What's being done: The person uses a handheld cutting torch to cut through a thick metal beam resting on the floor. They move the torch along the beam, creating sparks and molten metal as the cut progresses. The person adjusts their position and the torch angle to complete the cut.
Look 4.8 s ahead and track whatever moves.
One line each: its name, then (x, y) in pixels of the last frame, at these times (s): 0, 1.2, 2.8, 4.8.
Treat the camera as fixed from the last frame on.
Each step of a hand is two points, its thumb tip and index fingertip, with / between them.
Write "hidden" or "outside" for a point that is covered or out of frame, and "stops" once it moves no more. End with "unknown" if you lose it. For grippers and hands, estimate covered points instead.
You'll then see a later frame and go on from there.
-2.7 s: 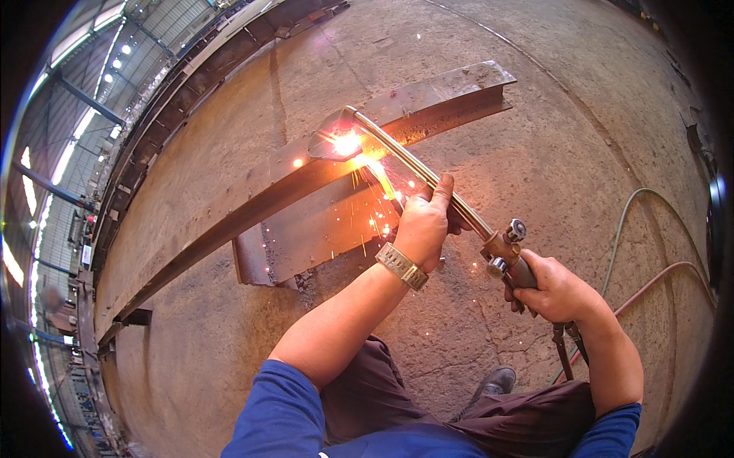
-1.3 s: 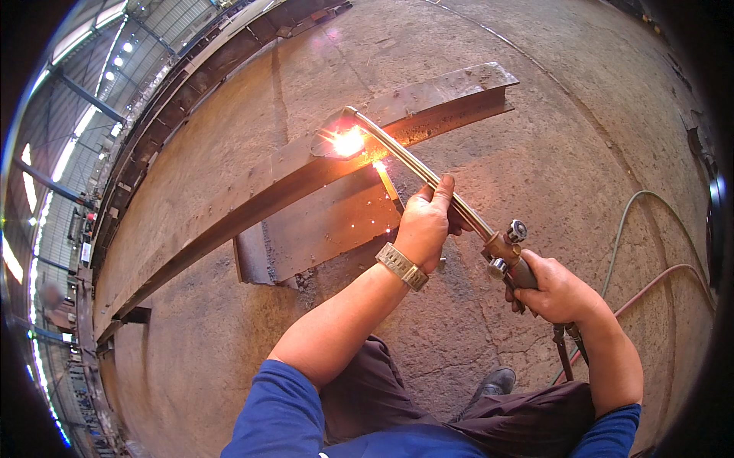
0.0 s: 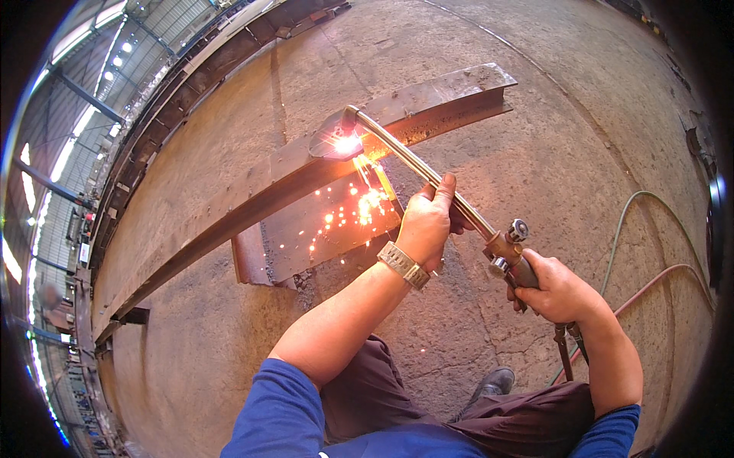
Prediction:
oxy-fuel cutting torch: (464, 208) (467, 208) (463, 213) (688, 223)
left hand: (448, 175)/(456, 192) (451, 174)/(458, 193) (445, 179)/(454, 197) outside

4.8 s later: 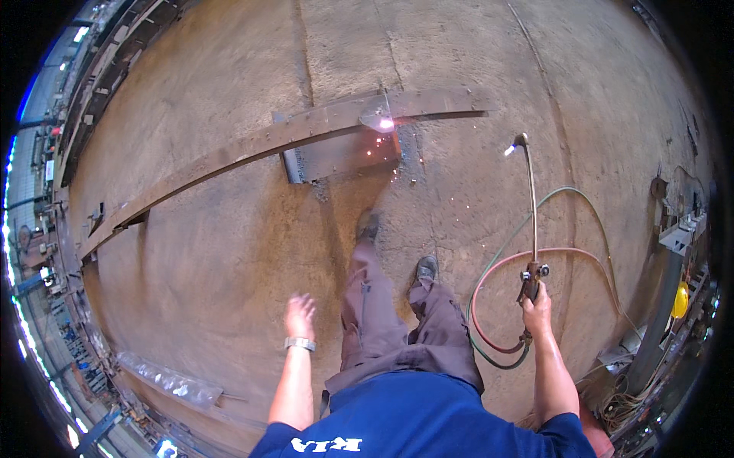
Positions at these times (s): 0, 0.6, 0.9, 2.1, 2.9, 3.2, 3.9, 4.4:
oxy-fuel cutting torch: (534, 235) (514, 213) (499, 203) (448, 185) (433, 174) (428, 173) stops
left hand: (313, 300)/(318, 296) (347, 278)/(338, 288) (339, 293)/(356, 316) (416, 195)/(416, 193) (435, 176)/(438, 180) (431, 177)/(434, 181) (439, 192)/(441, 194) (427, 173)/(431, 177)
right hand: (527, 297)/(533, 281) (497, 287)/(502, 270) (485, 275)/(491, 255) (447, 236)/(452, 226) (440, 238)/(439, 223) (437, 237)/(437, 214) (436, 232)/(436, 211) (433, 236)/(429, 226)

